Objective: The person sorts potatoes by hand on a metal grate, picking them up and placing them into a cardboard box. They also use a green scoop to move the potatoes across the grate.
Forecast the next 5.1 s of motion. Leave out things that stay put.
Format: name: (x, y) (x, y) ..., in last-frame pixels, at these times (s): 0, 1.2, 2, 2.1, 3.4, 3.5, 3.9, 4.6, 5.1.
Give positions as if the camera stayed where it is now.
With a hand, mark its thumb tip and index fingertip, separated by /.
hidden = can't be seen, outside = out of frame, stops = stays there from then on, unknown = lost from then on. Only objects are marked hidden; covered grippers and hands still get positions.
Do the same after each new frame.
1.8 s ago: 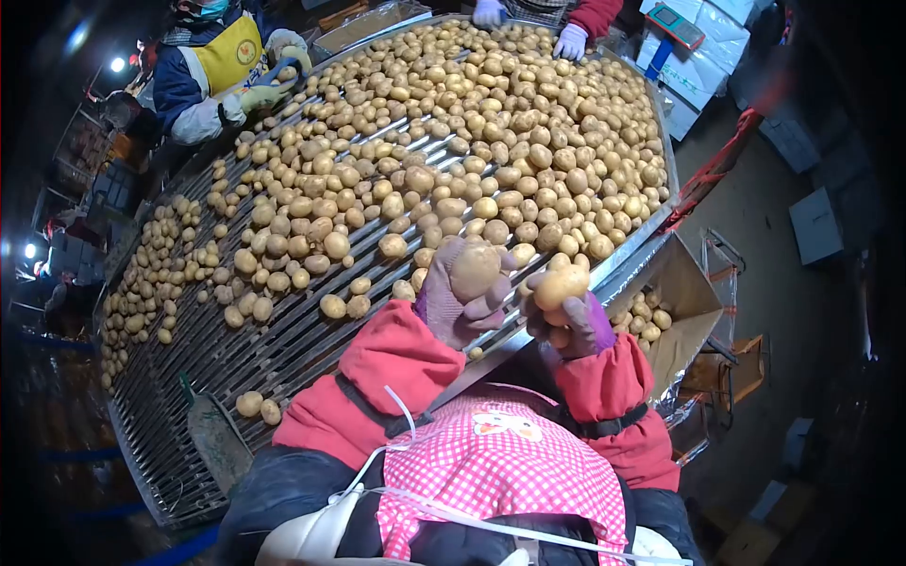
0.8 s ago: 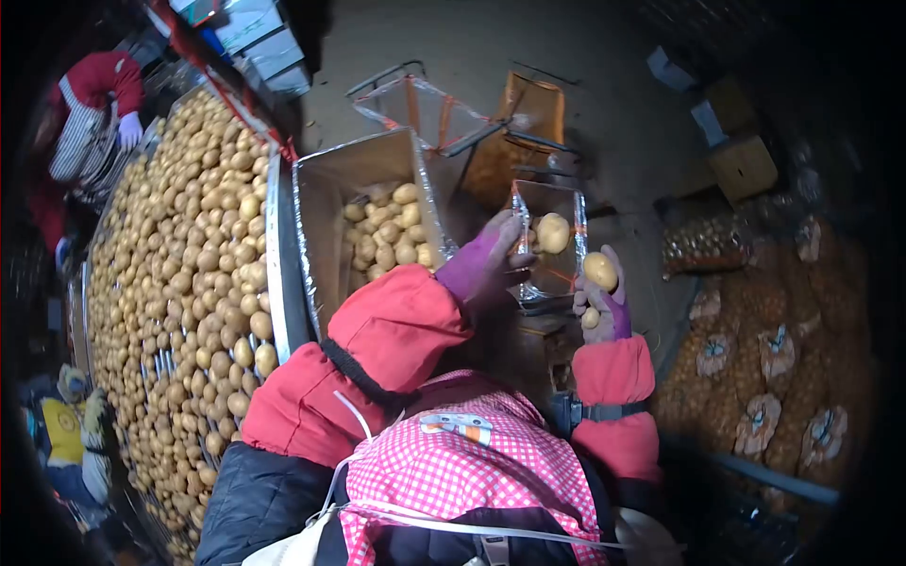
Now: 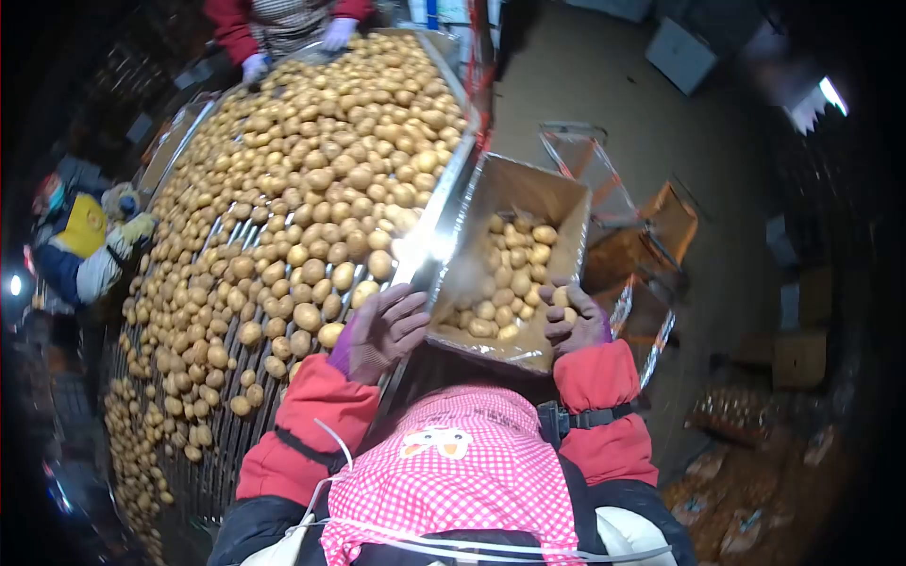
yellow potato: hidden (229, 256) (635, 279) (647, 285) hidden hidden hidden hidden hidden
oval potato: (241, 513) (241, 513) (241, 513) (241, 513) (241, 513) (241, 513) (248, 492) (247, 459) (247, 459)
left hand: (368, 292)/(404, 288) (272, 392)/(226, 366) (295, 283)/(263, 250) (292, 289)/(263, 254) (230, 408)/(210, 397) (215, 449)/(197, 448) (238, 488)/(223, 501) (239, 526)/(218, 536) (170, 410)/(168, 405)
right hand: (580, 282)/(561, 278) (236, 260)/(225, 246) (649, 266)/(627, 263) (657, 271)/(641, 270) (290, 275)/(269, 259) (269, 288)/(245, 274) (283, 303)/(264, 292) (315, 313)/(292, 298) (323, 305)/(302, 284)

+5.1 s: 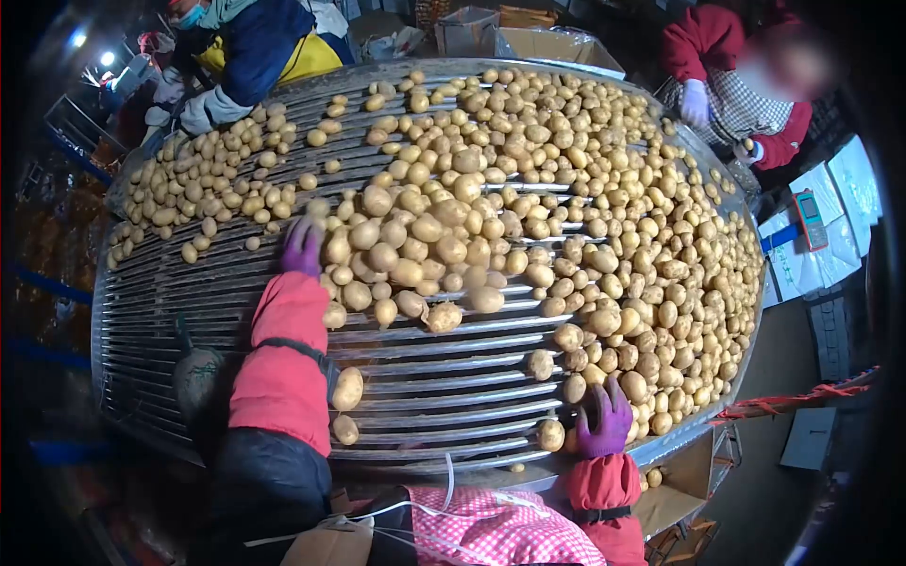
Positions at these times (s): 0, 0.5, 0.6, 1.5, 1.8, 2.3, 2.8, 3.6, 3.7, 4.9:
yellow potato: hidden hidden hidden (495, 225) (485, 313) hidden hidden hidden hidden hidden
pair of potatoes: hidden hidden hidden hidden hidden (632, 393) (633, 458) (650, 545) (660, 547) outside
pair of potatoes: hidden hidden hidden hidden hidden hidden (592, 356) (577, 513) (588, 518) hidden
left hand: (310, 231)/(310, 220) (586, 299)/(587, 265) (604, 330)/(609, 290) (487, 209)/(497, 203) (475, 278)/(496, 288) (578, 342)/(594, 301) (579, 381)/(605, 334) (605, 488)/(603, 499) (617, 494)/(612, 505) (661, 506)/(651, 511)
right hand: (582, 414)/(596, 386) (585, 416)/(599, 385) (586, 414)/(601, 386) (631, 363)/(643, 345) (654, 332)/(655, 327) (642, 397)/(634, 368) (662, 460)/(644, 432) (675, 550)/(665, 532) (680, 553)/(676, 534) outside

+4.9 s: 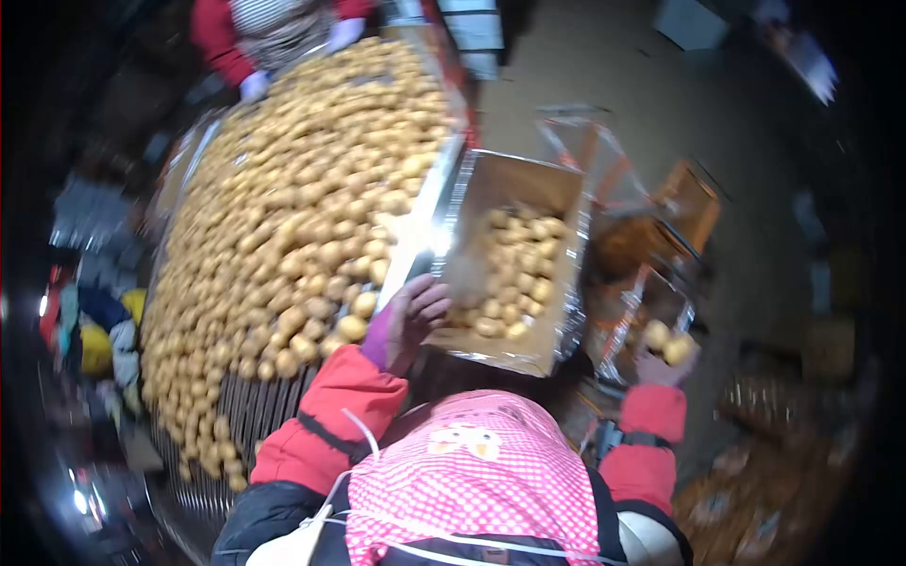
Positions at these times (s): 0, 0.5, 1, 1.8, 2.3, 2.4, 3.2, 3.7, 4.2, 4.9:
yellow potato: hidden hidden hidden hidden (244, 391) (263, 381) (243, 402) (243, 430) hidden hidden
oval potato: hidden hidden hidden hidden hidden hidden (261, 376) (261, 376) (277, 366) (449, 297)
large oval potato: hidden hidden hidden hidden hidden hidden (213, 470) (213, 470) (272, 480) (229, 437)
left hand: (415, 283)/(423, 295) (271, 384)/(259, 372) (258, 445)/(243, 432) (272, 503)/(258, 498) (269, 412)/(237, 398) (268, 408)/(243, 391) (239, 404)/(237, 390) (229, 425)/(239, 416) (320, 483)/(309, 458) (272, 383)/(295, 366)
right hand: (691, 340)/(679, 332) (503, 227)/(499, 214) (254, 327)/(237, 319) (211, 330)/(218, 324) (238, 368)/(234, 367) (258, 362)/(253, 349) (307, 449)/(284, 441) (290, 383)/(273, 375) (275, 338)/(271, 340) (434, 301)/(431, 277)

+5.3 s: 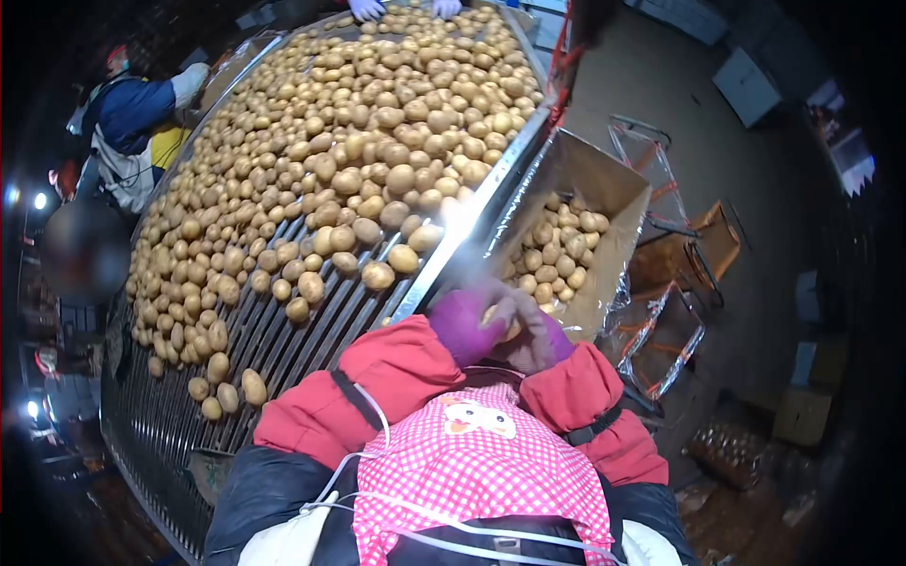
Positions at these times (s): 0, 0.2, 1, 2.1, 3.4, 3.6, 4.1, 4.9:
large oval potato: (500, 320) (570, 326) hidden hidden hidden hidden hidden hidden
long potato: (253, 386) (253, 386) (253, 386) (253, 386) (323, 305) (310, 308) (258, 294) hidden
large round potato: hidden hidden hidden hidden (325, 279) (325, 279) (291, 296) (458, 276)
left hand: (514, 313)/(509, 298) (555, 314)/(552, 265) (252, 404)/(214, 387) (302, 329)/(280, 307) (319, 316)/(315, 283) (310, 318)/(299, 291) (228, 302)/(273, 276) (464, 289)/(470, 260)
right hand: (520, 300)/(498, 300) (591, 316)/(572, 312) (654, 386)/(644, 386) (645, 284)/(650, 267) (414, 217)/(409, 218) (378, 271)/(382, 259) (352, 293)/(360, 267) (495, 319)/(486, 291)

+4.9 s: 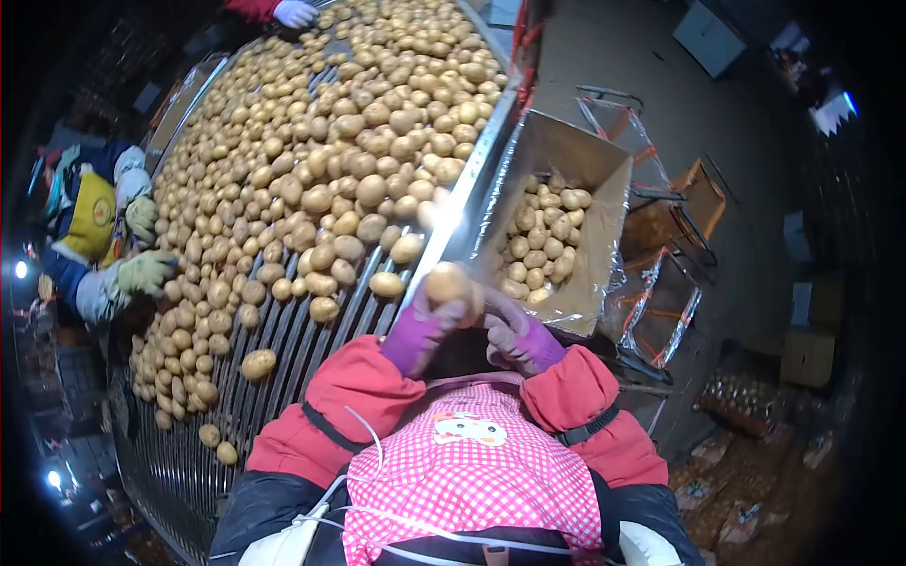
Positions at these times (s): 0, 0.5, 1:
large round potato: (449, 289) (695, 309) hidden
left hand: (457, 307)/(459, 270) (685, 337)/(678, 303) (455, 274)/(460, 258)
right hand: (494, 331)/(479, 298) (682, 347)/(668, 341) (664, 376)/(656, 363)

